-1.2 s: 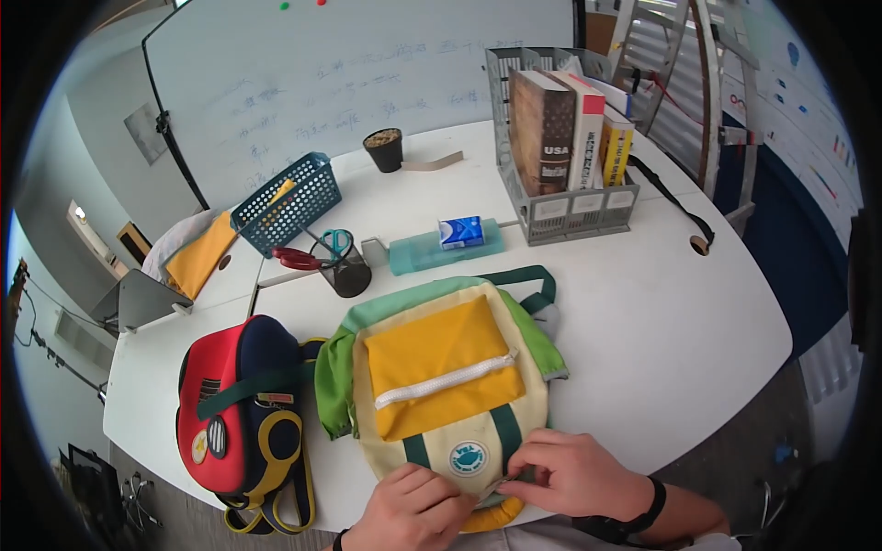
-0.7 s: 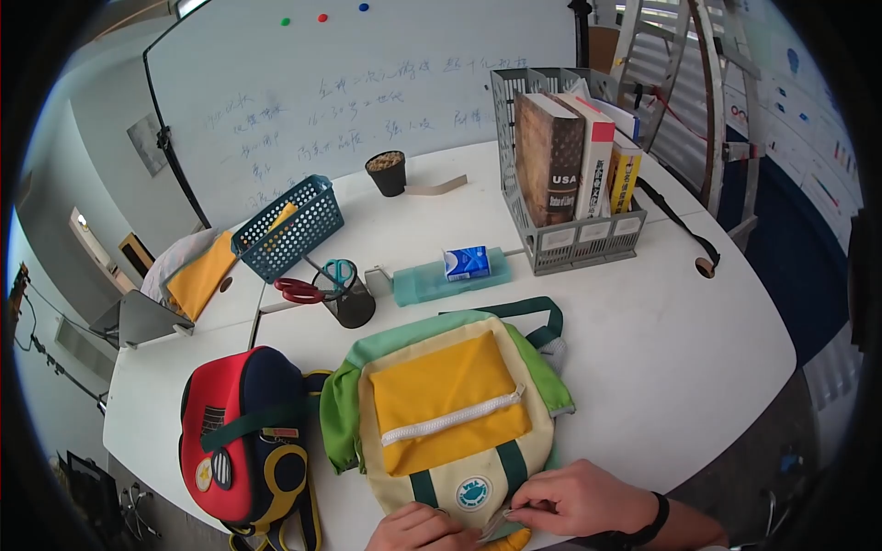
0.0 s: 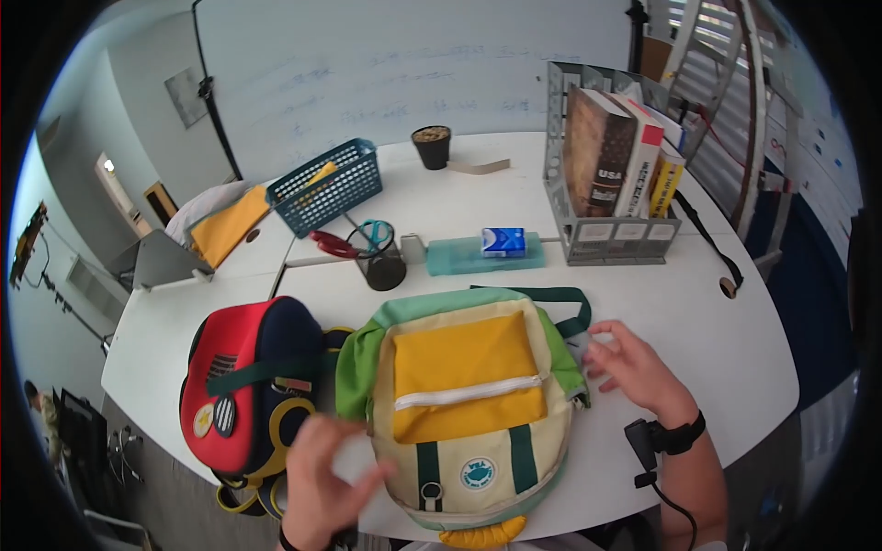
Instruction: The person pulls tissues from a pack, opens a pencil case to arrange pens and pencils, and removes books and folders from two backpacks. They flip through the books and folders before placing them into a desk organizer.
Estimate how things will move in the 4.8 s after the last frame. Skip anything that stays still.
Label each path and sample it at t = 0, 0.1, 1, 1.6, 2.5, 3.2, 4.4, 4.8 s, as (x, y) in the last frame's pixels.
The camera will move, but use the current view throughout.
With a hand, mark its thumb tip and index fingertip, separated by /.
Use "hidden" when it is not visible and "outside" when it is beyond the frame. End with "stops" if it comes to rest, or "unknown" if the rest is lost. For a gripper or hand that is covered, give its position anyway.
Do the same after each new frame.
green, cream and yellow backpack: (463, 399) (463, 399) (196, 372) (205, 358) stops
red and navy backpack: (256, 390) (256, 390) (256, 390) (300, 374) (263, 365) stops
brown USA book: (598, 154) (598, 154) (598, 154) (598, 154) (598, 154) (618, 164) (480, 421) (480, 421)
left hand: (396, 466)/(366, 436) (385, 439)/(344, 393) (158, 381)/(140, 331) (340, 458)/(325, 404) (542, 213)/(530, 192) (640, 138)/(610, 130) (413, 344)/(400, 315) (405, 360)/(382, 309)
right hand: (583, 353)/(586, 341) (575, 350)/(579, 338) (231, 387)/(228, 329) (506, 421)/(483, 379) (595, 371)/(582, 356) (603, 364)/(587, 356) (620, 300)/(625, 265) (622, 174)/(647, 154)

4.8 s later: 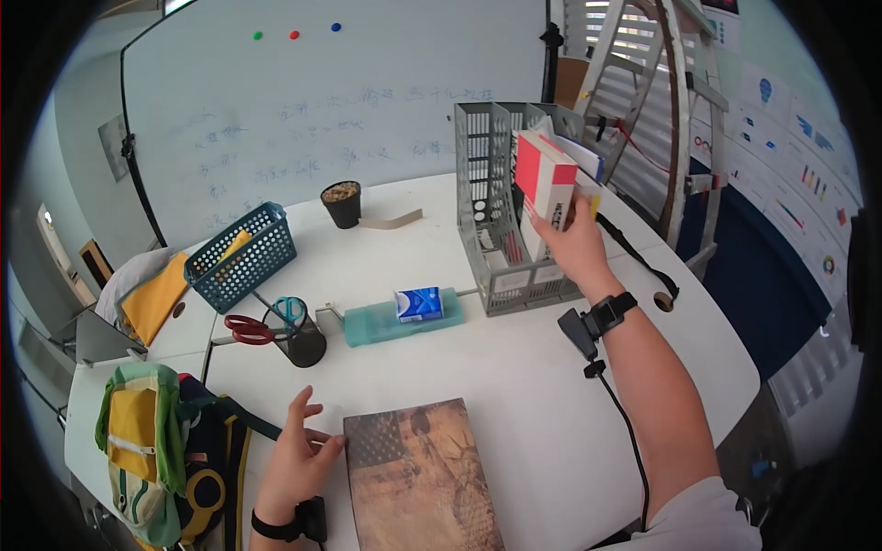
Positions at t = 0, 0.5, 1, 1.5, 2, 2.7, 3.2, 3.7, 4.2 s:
red and white book: (546, 193) (566, 170) (553, 298) (332, 455) (354, 438) (432, 520) (419, 407) stops
translucent folder with paper: hidden hidden (406, 259) (423, 401) (443, 457) (444, 477) (434, 491) stops
yellow-spined book and blue book bundle: (587, 186) (587, 186) (587, 186) (587, 186) (587, 186) (587, 186) (587, 186) (578, 197) (624, 143)
left hand: (336, 439)/(305, 390) (339, 438)/(309, 384) (402, 526)/(350, 418) (331, 487)/(338, 436) (317, 459)/(337, 413) (355, 478)/(347, 432) (360, 506)/(333, 431) (348, 476)/(324, 428) (348, 480)/(324, 423)
right hand: (535, 217)/(562, 190) (569, 183)/(580, 175) (594, 411)/(607, 345) outside/(390, 497) (478, 546)/(439, 490) (476, 398)/(467, 341) (499, 371)/(506, 301) (563, 201)/(591, 187) (648, 142)/(663, 146)

